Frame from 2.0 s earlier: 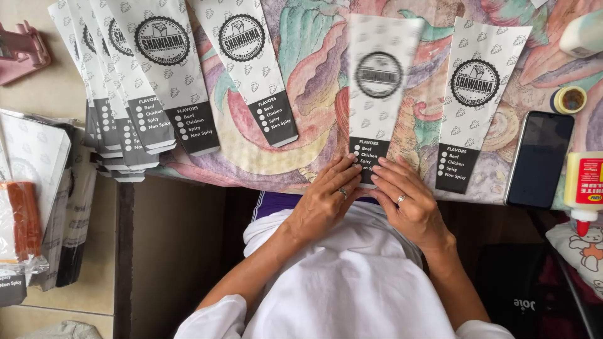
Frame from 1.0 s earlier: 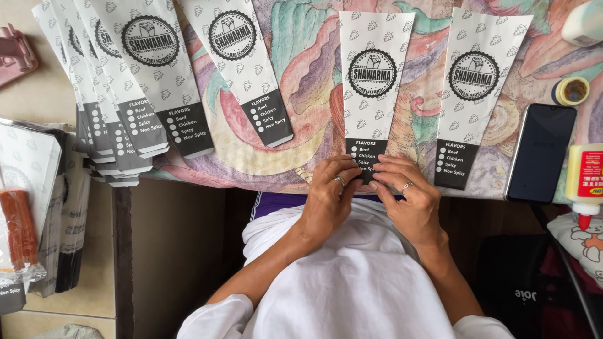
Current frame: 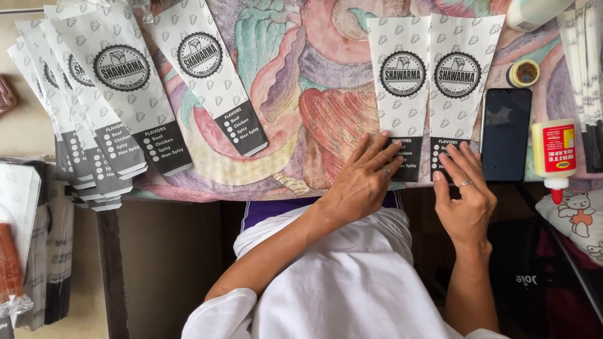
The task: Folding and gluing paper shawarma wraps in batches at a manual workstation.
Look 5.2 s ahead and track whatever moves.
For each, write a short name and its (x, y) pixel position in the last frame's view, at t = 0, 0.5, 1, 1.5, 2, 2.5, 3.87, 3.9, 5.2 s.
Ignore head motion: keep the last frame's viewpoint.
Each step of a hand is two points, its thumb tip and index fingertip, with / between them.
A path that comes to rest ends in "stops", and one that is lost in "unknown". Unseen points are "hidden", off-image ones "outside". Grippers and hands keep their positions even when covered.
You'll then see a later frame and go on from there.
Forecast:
shawarma paper wrapper: (211, 74) (211, 74) (290, 88) (321, 96) (319, 101) (320, 101) (359, 98) (362, 98) (365, 97)
shawarma paper wrapper: (135, 90) (135, 90) (135, 90) (135, 90) (135, 90) (135, 90) (135, 90) (135, 90) (313, 101)
left hand: (387, 176)/(402, 158) (389, 176)/(402, 157) (312, 166)/(316, 147) (324, 189)/(321, 177) (323, 183)/(322, 180) (326, 178)/(321, 175) (350, 176)/(363, 161) (352, 176)/(366, 161) (316, 174)/(332, 153)
right hand: (439, 170)/(441, 156) (441, 170)/(444, 154) (394, 165)/(396, 149) (326, 191)/(326, 178) (330, 183)/(333, 181) (329, 178)/(334, 177) (400, 173)/(406, 153) (399, 174)/(406, 153) (362, 179)/(364, 160)

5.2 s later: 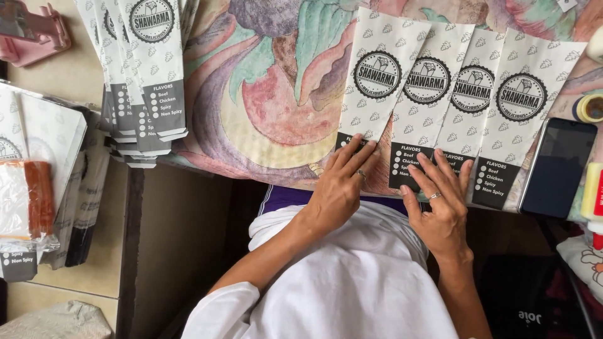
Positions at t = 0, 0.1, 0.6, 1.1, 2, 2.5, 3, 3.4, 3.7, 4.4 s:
shawarma paper wrapper: hidden hidden (158, 43) (158, 43) (158, 43) (269, 75) (338, 86) (337, 87) (333, 91) (334, 92)
left hand: (356, 172)/(378, 153) (364, 169)/(381, 152) (363, 188)/(363, 179) (363, 182)/(365, 178) (297, 144)/(309, 140) (293, 145)/(291, 114) (332, 156)/(342, 128) (319, 181)/(323, 170) (316, 182)/(318, 175) (321, 171)/(317, 169)
right hand: (402, 185)/(409, 167) (401, 185)/(409, 166) (371, 192)/(376, 180) (372, 183)/(374, 181) (374, 179)/(375, 175) (374, 181)/(372, 167) (374, 182)/(372, 167) (333, 183)/(335, 172) (323, 181)/(327, 175) (327, 173)/(330, 172)

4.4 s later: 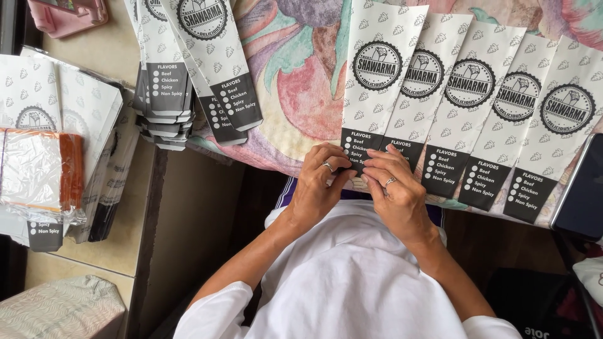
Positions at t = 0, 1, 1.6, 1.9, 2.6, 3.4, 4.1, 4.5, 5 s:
shawarma paper wrapper: (213, 40) (348, 88) (336, 87) (332, 87) stops
shawarma paper wrapper: hidden (227, 63) (227, 63) (227, 63) (227, 63) (227, 63) (227, 63) (227, 63) (267, 66)
left hand: (354, 169)/(350, 166) (320, 157)/(338, 140) (313, 171)/(316, 164) (308, 171)/(310, 162) (309, 171)/(310, 163) (308, 171)/(309, 168) (312, 162)/(308, 160) (299, 161)/(310, 158) (271, 141)/(283, 116)
right hand: (361, 172)/(364, 171) (364, 174)/(364, 170) (346, 174)/(345, 169) (323, 177)/(331, 167) (316, 176)/(321, 169) (319, 175)/(322, 171) (322, 165)/(327, 167) (326, 165)/(328, 165) (323, 168)/(318, 155)

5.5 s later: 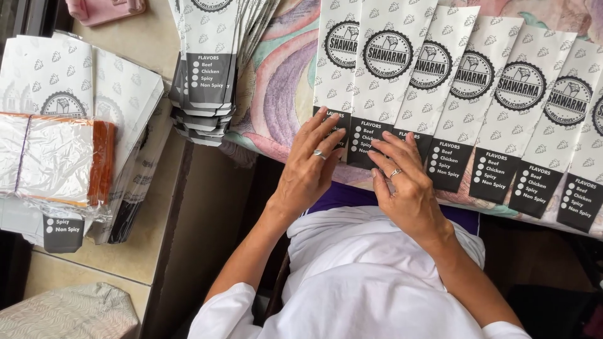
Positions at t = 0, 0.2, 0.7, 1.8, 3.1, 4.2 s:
shawarma paper wrapper: (210, 26) (210, 26) (210, 26) (210, 26) (317, 64) (305, 59)
left hand: (342, 150)/(347, 130) (324, 157)/(324, 150) (313, 159)/(318, 150) (312, 146)/(315, 142) (299, 134)/(301, 117) (280, 150)/(283, 137)
right hand: (375, 167)/(368, 151) (375, 168)/(369, 153) (325, 165)/(330, 159) (333, 155)/(333, 154) (333, 156)/(332, 154) (291, 153)/(295, 146)

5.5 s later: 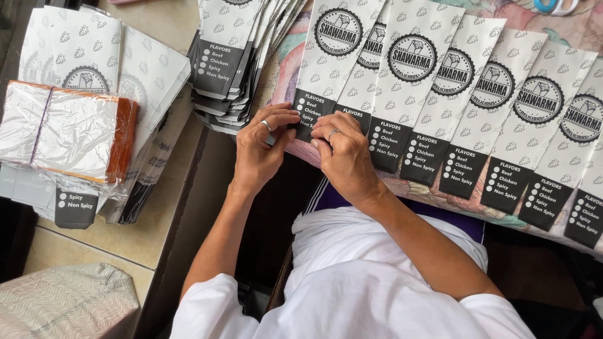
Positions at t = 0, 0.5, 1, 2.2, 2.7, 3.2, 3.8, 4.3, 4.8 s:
left hand: (297, 130)/(298, 122) (259, 77)/(252, 62) (254, 72)/(230, 50) (350, 95)/(350, 80) (360, 107)/(363, 88) (547, 160)/(568, 125) (452, 112)/(457, 92) outside outside

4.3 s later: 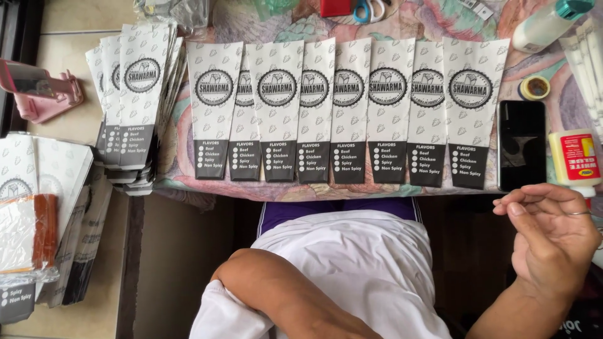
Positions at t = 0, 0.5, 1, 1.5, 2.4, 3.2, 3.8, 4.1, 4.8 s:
white glue bottle with red nozzle: (576, 162) (576, 162) (576, 162) (569, 163) (540, 202) (530, 204) (548, 208) (538, 205) (512, 200)
left hand: (368, 123)/(365, 87) (459, 140)/(462, 98) (448, 157)/(452, 150) (452, 167)/(460, 168) (455, 194)/(460, 165) (445, 197)/(459, 166) (461, 194)/(460, 166) (460, 186)/(461, 166) (438, 168)/(462, 164)
right hand: (510, 206)/(530, 192) (576, 176)/(581, 169) (538, 161)/(559, 151) (562, 170)/(593, 169) (531, 202)/(578, 196) (519, 203)/(561, 206) (536, 206)/(579, 209) (529, 205)/(570, 210) (506, 201)/(543, 206)

